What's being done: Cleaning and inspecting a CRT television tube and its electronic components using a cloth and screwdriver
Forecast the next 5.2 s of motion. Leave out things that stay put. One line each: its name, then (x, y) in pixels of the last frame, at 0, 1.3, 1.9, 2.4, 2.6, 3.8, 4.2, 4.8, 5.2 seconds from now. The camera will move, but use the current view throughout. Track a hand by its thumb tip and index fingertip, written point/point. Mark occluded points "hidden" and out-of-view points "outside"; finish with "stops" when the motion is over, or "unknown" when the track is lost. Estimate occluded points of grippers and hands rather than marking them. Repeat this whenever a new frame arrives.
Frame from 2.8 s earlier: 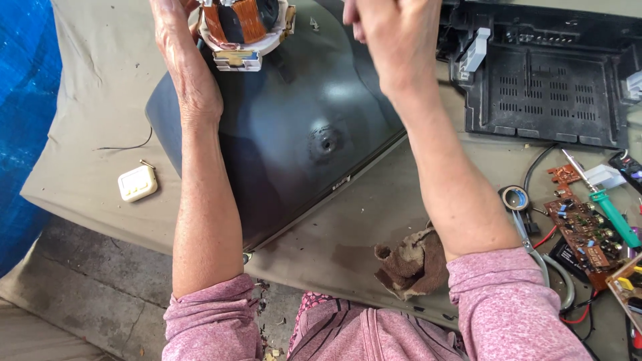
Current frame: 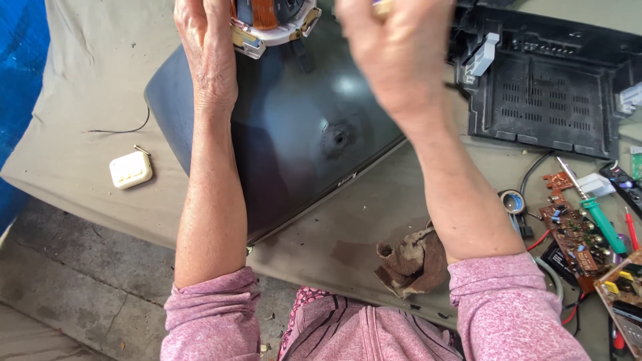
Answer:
blue screwdriver: (381, 5) (182, 17) (175, 34) (166, 23) (152, 30) (163, 21) (127, 30) (90, 39) (177, 49)
deflection yoke with copper coils and white frame: (273, 14) (260, 7) (259, 14) (256, 14) (257, 12) (251, 12) (244, 14) stops
left hand: outside (168, 38)/(161, 24) (161, 49)/(179, 16) (149, 35)/(141, 55) (149, 44)/(148, 18) (165, 33)/(157, 31) unknown
right hand: outside/(350, 21) (276, 9)/outside (278, 12)/outside (275, 13)/outside (275, 11)/outside (267, 12)/outside (267, 23)/outside stops

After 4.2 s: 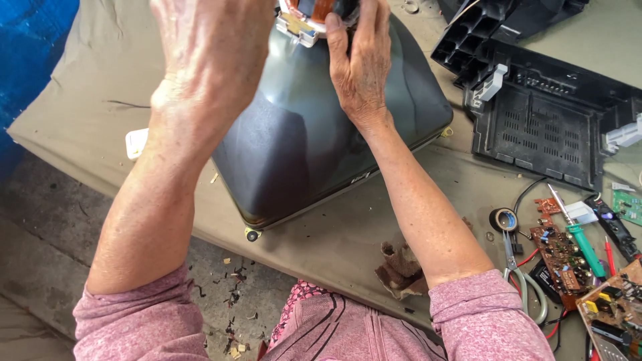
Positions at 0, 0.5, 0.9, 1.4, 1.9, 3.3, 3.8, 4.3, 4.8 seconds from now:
blue screwdriver: (215, 4) (175, 7) (261, 26) outside outside outside (322, 29) (455, 22) outside
deflection yoke with copper coils and white frame: (317, 8) (311, 6) (315, 6) outside outside outside outside outside outside
right hand: (334, 19)/outside (328, 18)/outside (332, 18)/outside (334, 17)/outside (334, 20)/outside (334, 20)/outside (373, 51)/(358, 37) (447, 20)/(422, 24) (430, 4)/outside

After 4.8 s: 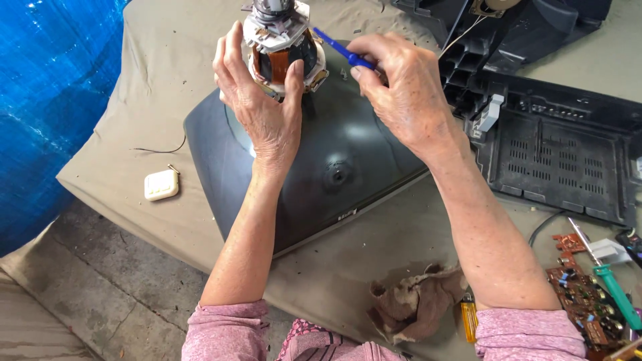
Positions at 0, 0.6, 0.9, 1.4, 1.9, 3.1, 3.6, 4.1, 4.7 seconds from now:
blue screwdriver: (353, 58) (318, 47) (322, 56) (346, 41) (331, 32) hidden hidden hidden hidden
left hand: (297, 60)/(237, 30) (289, 58)/(236, 29) (279, 61)/(228, 34) (274, 60)/(226, 35) (280, 62)/(228, 34) (277, 59)/(229, 33) (281, 56)/(235, 29) (283, 59)/(234, 32) (291, 46)/(242, 30)
right hand: (357, 70)/(349, 53) (340, 62)/(330, 46) (328, 67)/(325, 51) (351, 47)/(342, 37) (338, 44)/(328, 29) unknown

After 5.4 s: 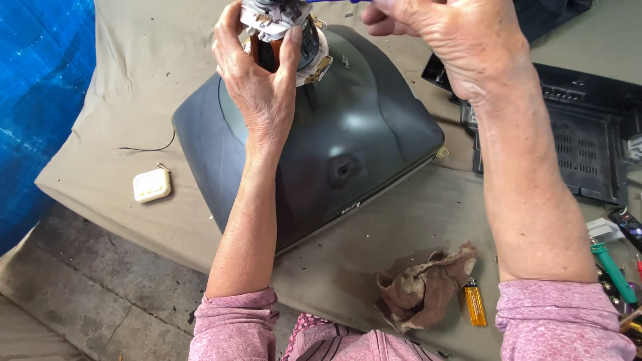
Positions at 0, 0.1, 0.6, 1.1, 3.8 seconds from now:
blue screwdriver: (351, 1) (356, 1) (394, 4) (392, 8) hidden
left hand: (294, 30)/(243, 5) (292, 31)/(240, 4) (301, 13)/outside outside (295, 19)/(257, 19)
right hand: outside outside outside (407, 6)/(403, 5) outside

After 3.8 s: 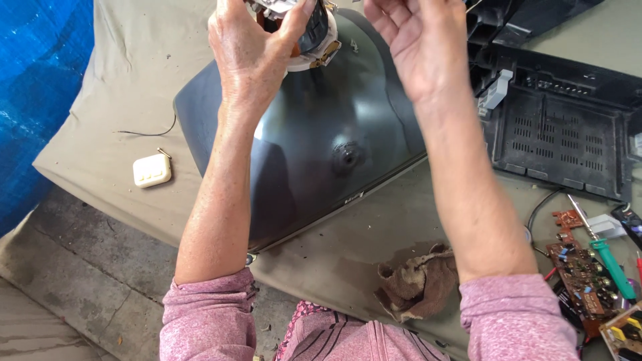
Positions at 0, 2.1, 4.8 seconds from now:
deflection yoke with copper coils and white frame: (296, 28) (292, 42) (298, 51)
left hand: outside (284, 18)/(271, 10) (283, 32)/(267, 49)

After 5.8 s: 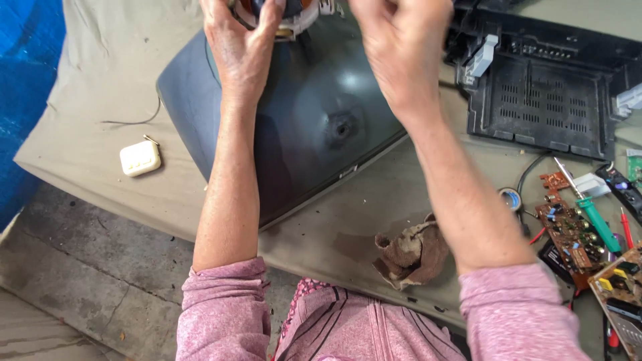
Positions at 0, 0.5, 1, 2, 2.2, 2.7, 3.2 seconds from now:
blue screwdriver: (421, 5) (430, 8) (386, 15) (328, 4) (366, 23) (355, 26) (372, 12)
deflection yoke with copper coils and white frame: (278, 8) (276, 12) (273, 18) (263, 13) (272, 22) (272, 21) (269, 17)
left hand: outside/(245, 0) outside/(248, 8) outside outside/(242, 15) (266, 0)/(233, 28) (268, 1)/(234, 36) outside/(242, 18)
right hand: outside/(397, 18) outside/(407, 13) outside/(401, 41) (342, 4)/outside (349, 15)/(350, 13) (364, 31)/(357, 20) (390, 7)/outside

